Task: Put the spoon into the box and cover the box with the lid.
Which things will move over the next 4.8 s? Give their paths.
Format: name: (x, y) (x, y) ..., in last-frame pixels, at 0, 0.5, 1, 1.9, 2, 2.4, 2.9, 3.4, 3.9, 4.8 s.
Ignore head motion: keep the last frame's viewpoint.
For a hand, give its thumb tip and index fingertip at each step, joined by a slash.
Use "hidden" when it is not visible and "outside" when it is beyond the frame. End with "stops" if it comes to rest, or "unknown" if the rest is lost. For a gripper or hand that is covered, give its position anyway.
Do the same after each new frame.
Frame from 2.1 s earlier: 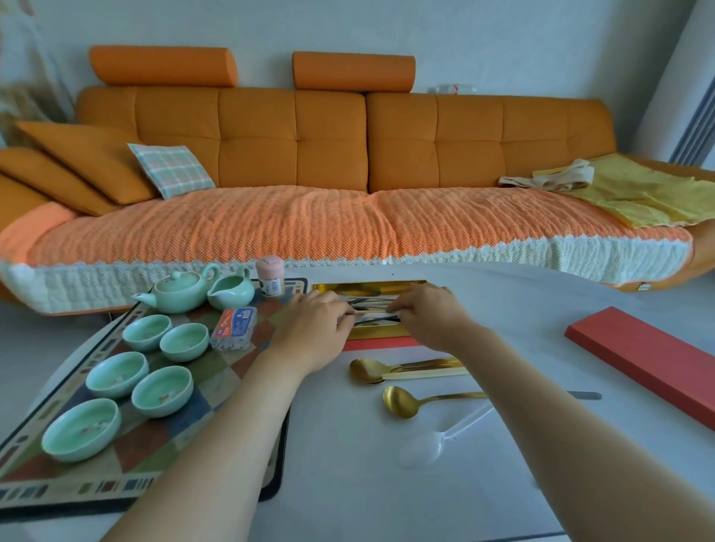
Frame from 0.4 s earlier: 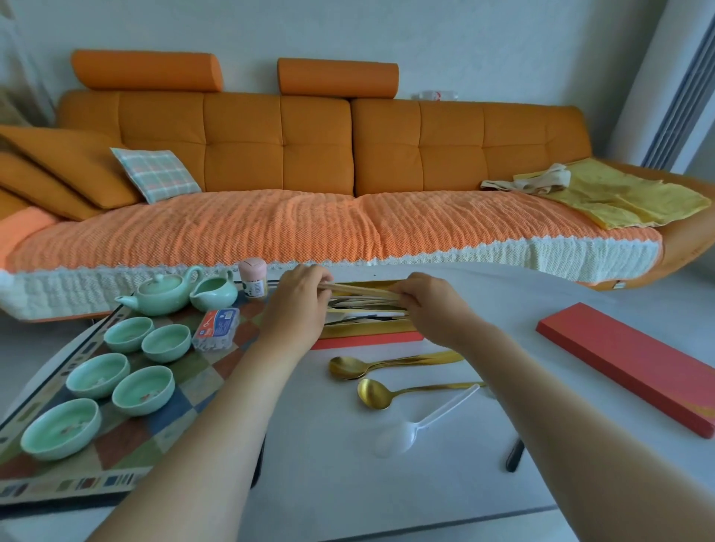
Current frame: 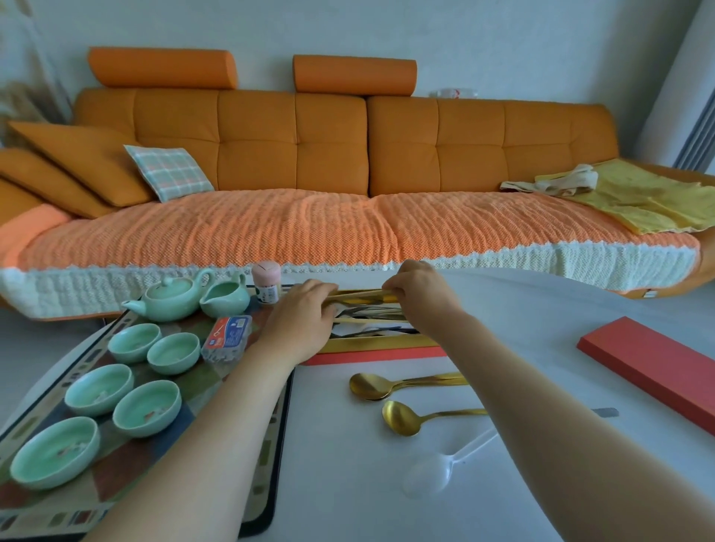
pair of wooden chopsticks: (363, 294) (365, 300) (359, 319) (365, 298) stops
round gold spoon: (431, 416) (431, 416) (431, 416) (431, 416) (431, 416) (431, 416) (431, 416) (431, 416) (419, 413) (358, 315)
left hand: (336, 301)/(336, 282) (343, 306)/(341, 295) (336, 304)/(340, 304) (349, 303)/(343, 294) (353, 307)/(347, 295) (356, 308)/(347, 293) (363, 315)/(350, 294) (384, 323)/(382, 328) (414, 424)/(411, 400) (330, 318)/(345, 313)
right hand: (400, 285)/(386, 289) (411, 294)/(389, 293) (381, 312)/(383, 316) (393, 285)/(383, 289) (394, 287)/(382, 291) (408, 292)/(383, 290) (408, 299)/(383, 297) (407, 323)/(386, 336) (434, 403)/(428, 411) (395, 311)/(375, 314)

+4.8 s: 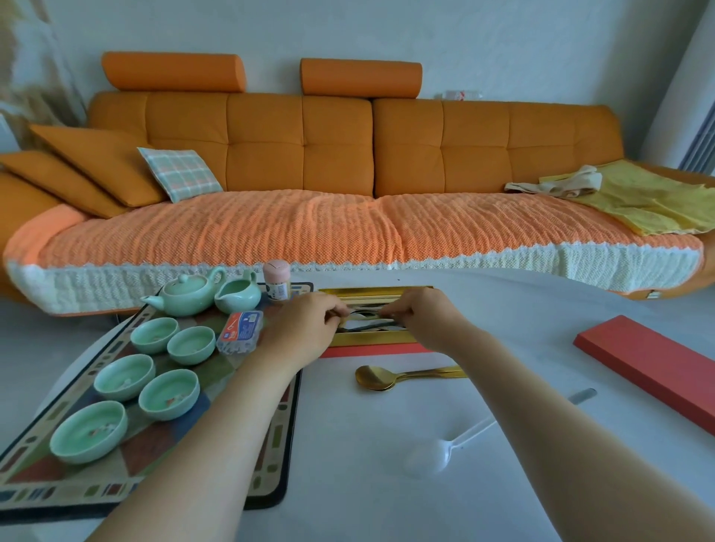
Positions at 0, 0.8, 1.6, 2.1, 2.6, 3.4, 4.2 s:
gold spoon: (408, 373) (408, 373) (391, 324) (369, 296) (363, 306) hidden hidden
gold spoon: (410, 377) (410, 377) (410, 377) (410, 377) (410, 377) (410, 377) (397, 343)
left hand: (337, 314)/(351, 309) (383, 357)/(383, 346) (381, 343)/(391, 307) (337, 288)/(343, 282) (342, 310)/(347, 292) (374, 330)/(374, 322) (378, 326)/(378, 337)
right hand: (399, 308)/(380, 311) (411, 350)/(399, 357) (415, 326)/(407, 335) (408, 298)/(392, 292) (393, 300)/(379, 302) (404, 327)/(393, 334) (421, 342)/(412, 344)

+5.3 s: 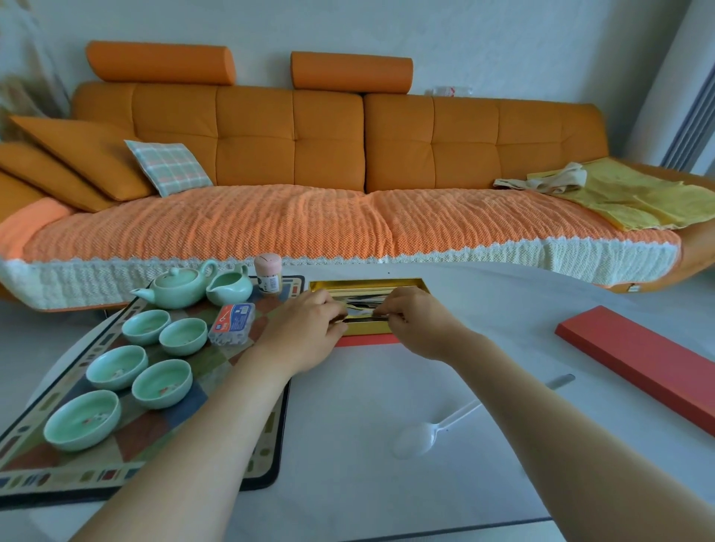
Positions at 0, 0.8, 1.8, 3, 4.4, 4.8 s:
white plastic spoon: (438, 427) (434, 421) (369, 294) (374, 298) stops
small silver spoon: (552, 384) (552, 384) (552, 384) (552, 384) (387, 294) hidden
left hand: (350, 318)/(350, 302) (445, 457)/(436, 411) (357, 311)/(354, 286) (494, 375)/(494, 356) (367, 309)/(368, 283) (377, 321)/(373, 293)
right hand: (393, 314)/(374, 313) (447, 423)/(440, 405) (409, 286)/(389, 285) (551, 367)/(510, 366) (413, 289)/(396, 290) (400, 308)/(378, 308)

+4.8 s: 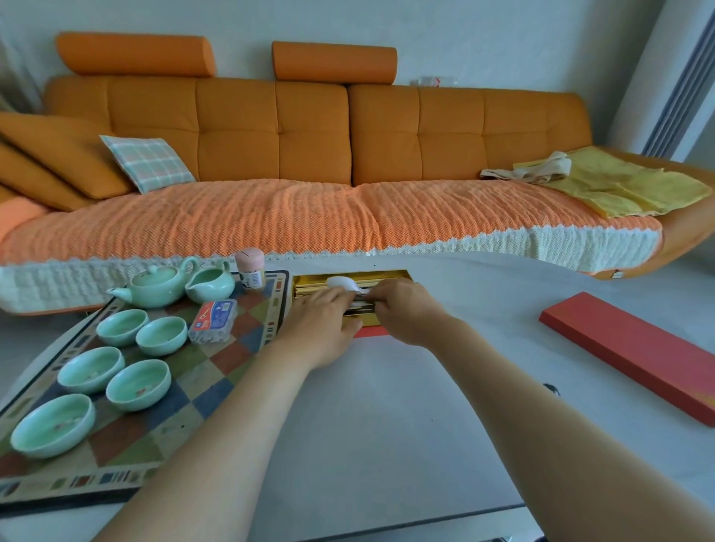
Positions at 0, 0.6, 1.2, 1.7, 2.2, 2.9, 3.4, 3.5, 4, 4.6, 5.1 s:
black plastic spoon: (550, 392) (550, 392) (519, 408) (441, 365) (374, 279) (359, 293) (377, 310) stops
red box lid: (635, 349) (635, 349) (635, 349) (635, 349) (635, 349) (635, 349) (635, 349) (635, 349) (635, 349) (612, 346) (562, 332)
red and gold box: (356, 303) (356, 303) (356, 303) (356, 303) (356, 303) (356, 303) (356, 303) (356, 305) (386, 319) (386, 336) (386, 336)
left hand: (361, 314)/(357, 285) (455, 351)/(448, 338) (523, 428)/(505, 389) (424, 365)/(430, 363) (380, 284)/(390, 289) (324, 301)/(327, 271) (344, 317)/(350, 284) (345, 317)/(349, 284) (405, 323)/(407, 282) (575, 319)/(556, 289) (569, 346)/(570, 275)
right hand: (384, 299)/(363, 301) (493, 351)/(450, 349) (520, 406)/(505, 394) (450, 359)/(428, 349) (380, 275)/(371, 282) (370, 291)/(365, 301) (370, 316)/(367, 306) (379, 318)/(376, 310) (427, 324)/(413, 319) (609, 364)/(634, 312) (590, 363)/(591, 298)

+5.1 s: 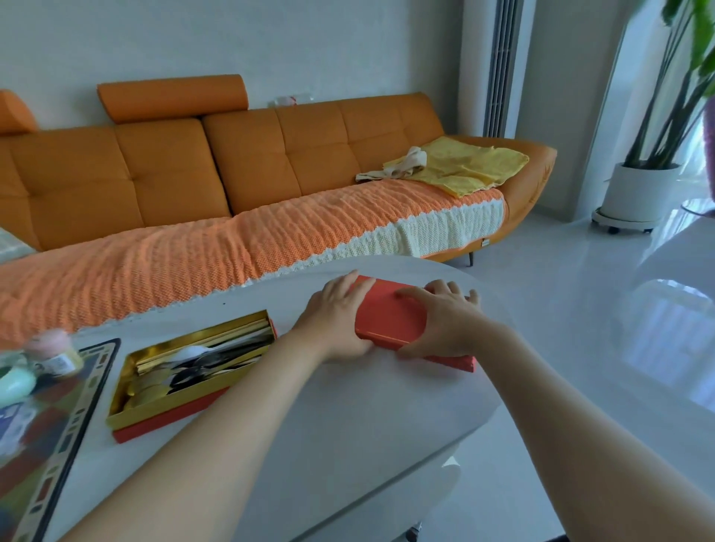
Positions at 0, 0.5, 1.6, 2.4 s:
red box lid: (402, 320) (257, 334) (217, 354) (221, 354)
left hand: (381, 340)/(372, 272) (227, 394)/(228, 285) (185, 406)/(173, 343) (179, 411)/(142, 345)
right hand: (395, 351)/(396, 288) (254, 383)/(234, 298) (217, 377)/(217, 335) (222, 377)/(241, 318)

